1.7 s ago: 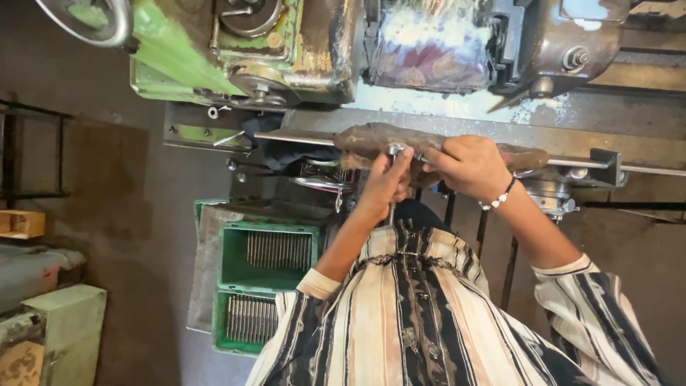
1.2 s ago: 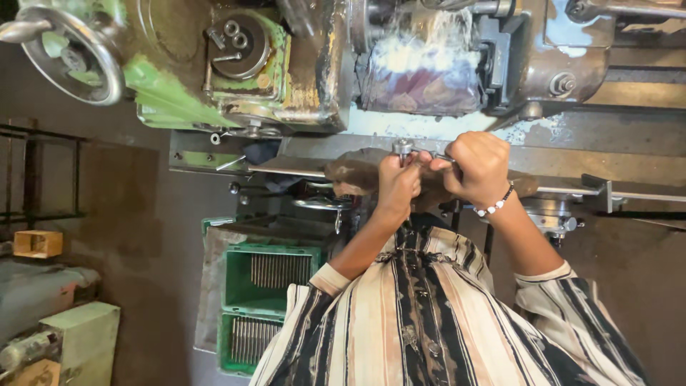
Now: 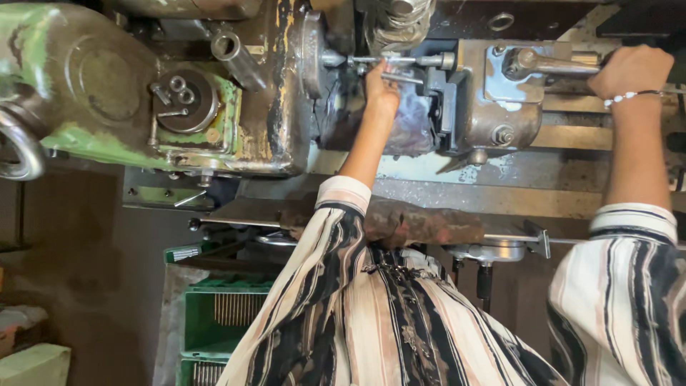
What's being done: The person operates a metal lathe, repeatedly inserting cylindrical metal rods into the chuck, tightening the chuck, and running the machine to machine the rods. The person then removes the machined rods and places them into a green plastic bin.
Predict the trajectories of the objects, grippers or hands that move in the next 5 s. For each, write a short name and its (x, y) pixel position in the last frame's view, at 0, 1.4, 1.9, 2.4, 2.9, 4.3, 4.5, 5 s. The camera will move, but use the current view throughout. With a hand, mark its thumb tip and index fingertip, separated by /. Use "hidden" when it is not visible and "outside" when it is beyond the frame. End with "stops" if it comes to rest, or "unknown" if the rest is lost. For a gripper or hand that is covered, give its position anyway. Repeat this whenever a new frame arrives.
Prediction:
steel rod: (397, 77) (384, 74) (385, 75) (380, 63) (375, 68) (371, 89) (371, 89) hidden
steel rod: (384, 59) (385, 86) (387, 87) (380, 74) (375, 79) (265, 210) (241, 272) (258, 334)
small metal lathe dog: (362, 70) (358, 69) (362, 70) (354, 61) (348, 65) (336, 93) hidden hidden
small metal lathe dog: (350, 60) (351, 95) (352, 95) (344, 86) (337, 90) (265, 202) (242, 266) (259, 331)
steel tailstock lever with black knob: (579, 68) (567, 70) (567, 71) (567, 68) (556, 82) (539, 116) (539, 116) hidden
left hand: (384, 38)/(383, 35) (366, 52)/(360, 51) (367, 56)/(363, 55) (354, 44)/(353, 46) (349, 48)/(350, 47) (285, 207)/(270, 197) (258, 262)/(255, 261) (273, 313)/(268, 327)
right hand: (590, 79)/(615, 77) (596, 77)/(612, 79) (592, 78)/(614, 81) (601, 77)/(615, 78) (580, 92)/(603, 96) (448, 225)/(451, 223) (415, 250)/(413, 241) (307, 297)/(299, 312)

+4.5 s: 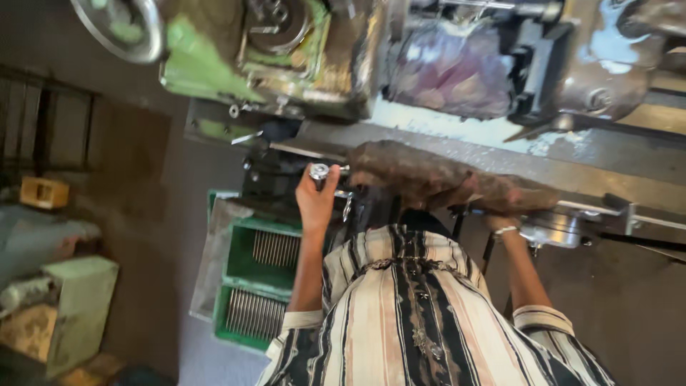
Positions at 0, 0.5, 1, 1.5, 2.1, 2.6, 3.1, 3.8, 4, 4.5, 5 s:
steel rod: (318, 175) (327, 233) (293, 274) (323, 281) (270, 264) (277, 271) hidden hidden hidden hidden hidden
steel rod: hidden hidden hidden hidden hidden hidden (266, 328) (284, 276) (325, 244) (332, 282) (339, 302)
small metal lathe dog: (319, 170) (327, 232) (338, 273) (310, 256) (452, 245) (430, 253) (408, 235) (363, 237) (338, 226) (336, 258) (351, 288)
small metal key wrench: hidden (359, 221) (342, 239) (325, 258) hidden hidden hidden (378, 233) (357, 221) (361, 263) (373, 279)
left hand: (335, 168)/(330, 170) (342, 219)/(334, 232) (333, 270)/(323, 281) (298, 248)/(322, 254) (269, 257)/(265, 236) (281, 263)/(280, 253) (274, 320)/(274, 307) (285, 275)/(285, 268) (325, 244)/(325, 230) (322, 268)/(341, 256) (358, 307)/(336, 282)
right hand: (473, 202)/(470, 194) (370, 214)/(361, 227) (348, 248)/(364, 263) (316, 259)/(320, 253) (453, 244)/(457, 243) (436, 254)/(440, 252) (412, 232)/(416, 229) (372, 232)/(377, 229) (360, 219)/(362, 220) (359, 260)/(361, 260) (380, 274)/(374, 283)

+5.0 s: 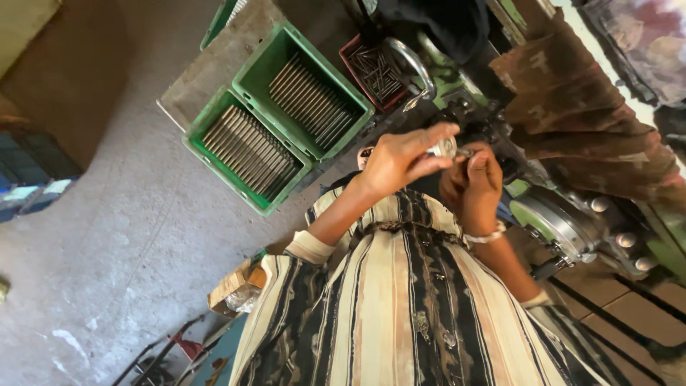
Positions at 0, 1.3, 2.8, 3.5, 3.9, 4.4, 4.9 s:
steel rod: (437, 149) (465, 92) (650, 64) outside outside outside outside
small metal lathe dog: (447, 147) (477, 89) outside outside outside outside outside
small metal key wrench: (467, 154) (510, 138) outside hidden hidden hidden hidden
left hand: (453, 167)/(455, 125) (492, 106)/(489, 85) outside outside outside outside outside
right hand: (484, 153)/(462, 160) (507, 142)/(492, 155) outside outside outside outside outside

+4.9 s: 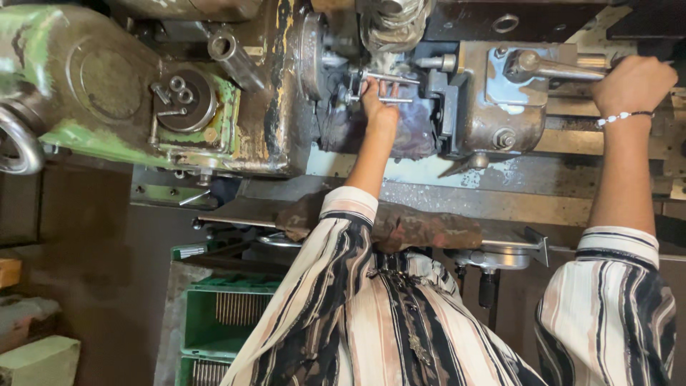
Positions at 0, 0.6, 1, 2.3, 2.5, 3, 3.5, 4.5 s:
steel rod: (386, 100) (387, 95) (375, 91) (376, 83) (373, 83) (367, 89) (357, 85) (243, 277)
steel rod: (391, 78) (391, 77) (378, 74) (383, 63) (384, 61) (377, 65) stops
small metal lathe dog: (352, 98) (351, 94) (339, 89) (339, 82) (337, 83) (332, 89) (327, 89) (246, 273)
small metal lathe dog: (362, 76) (364, 71) (353, 68) (353, 61) (352, 62) (345, 66) stops
steel tailstock lever with black knob: (573, 72) (578, 72) (579, 72) (585, 68) (581, 68) (563, 92) (564, 82) (564, 82)
left hand: (366, 62)/(364, 59) (364, 58)/(358, 58) (352, 53)/(347, 53) (346, 45)/(348, 46) (343, 44)/(348, 43) (334, 49)/(341, 51) (331, 61)/(344, 56) (251, 274)/(248, 276)
right hand: (594, 83)/(621, 79) (598, 79)/(618, 80) (602, 77)/(615, 74) (593, 75)/(610, 66) (597, 75)/(613, 76) (580, 106)/(588, 103) (653, 225)/outside (297, 277)/(294, 282)

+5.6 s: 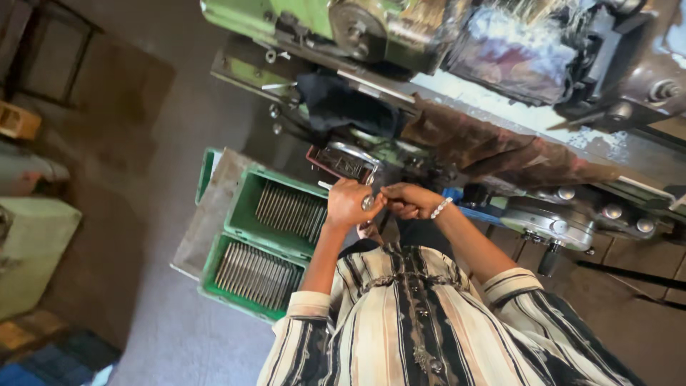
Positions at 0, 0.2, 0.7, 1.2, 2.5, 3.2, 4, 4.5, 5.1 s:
steel rod: (341, 191) (330, 192) (348, 212) (297, 200) hidden hidden hidden hidden hidden
steel rod: hidden hidden hidden hidden (277, 275) (379, 214) hidden hidden (376, 215)
small metal lathe dog: (368, 202) (366, 195) (344, 186) (458, 195) (435, 199) (388, 180) (443, 254) (424, 255) (377, 208)
small metal key wrench: hidden hidden (363, 184) hidden hidden (410, 186) hidden hidden hidden
left hand: (381, 192)/(367, 198) (370, 186)/(362, 190) (330, 180)/(350, 197) (301, 199)/(294, 182) (283, 261)/(279, 257) (377, 183)/(391, 184) (434, 268)/(439, 237) (422, 262)/(425, 236) (391, 215)/(376, 202)
right hand: (382, 188)/(388, 199) (374, 187)/(381, 203) (357, 182)/(359, 178) (458, 191)/(463, 190) (438, 194)/(442, 191) (401, 187)/(411, 184) (438, 240)/(436, 249) (422, 230)/(427, 245) (414, 192)/(408, 196)

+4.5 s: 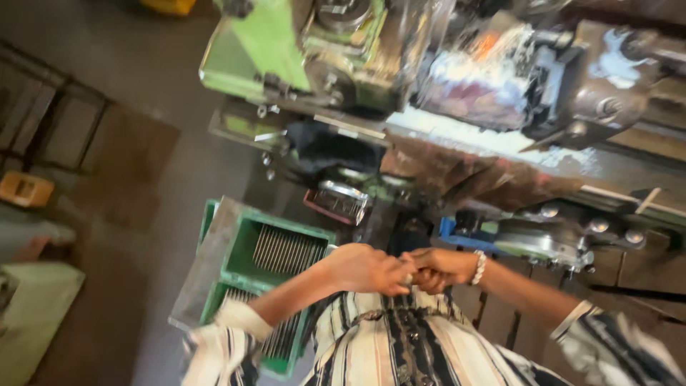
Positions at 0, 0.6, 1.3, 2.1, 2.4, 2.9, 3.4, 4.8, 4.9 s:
steel rod: hidden hidden hidden hidden outside outside outside (523, 12) (520, 9)
steel rod: hidden (363, 246) (375, 253) (436, 155) (487, 117) (526, 22) outside outside outside
small metal lathe dog: (408, 278) (364, 239) (372, 215) (443, 115) (499, 82) outside hidden outside outside
small metal lathe dog: hidden hidden hidden hidden outside outside outside (488, 13) (484, 10)
small metal key wrench: hidden hidden (396, 216) (479, 120) (534, 88) hidden hidden hidden hidden
steel tailstock lever with black knob: (667, 54) (667, 54) (667, 54) (667, 54) (667, 54) outside (669, 77) (682, 62) (681, 62)
left hand: (404, 283)/(405, 258) (377, 244)/(362, 234) (375, 212)/(378, 227) (451, 126)/(448, 137) (509, 93)/(503, 104) outside outside outside outside
right hand: (406, 255)/(412, 269) (397, 221)/(392, 226) (400, 220)/(398, 211) (479, 124)/(495, 119) (537, 91)/(547, 89) outside outside outside outside

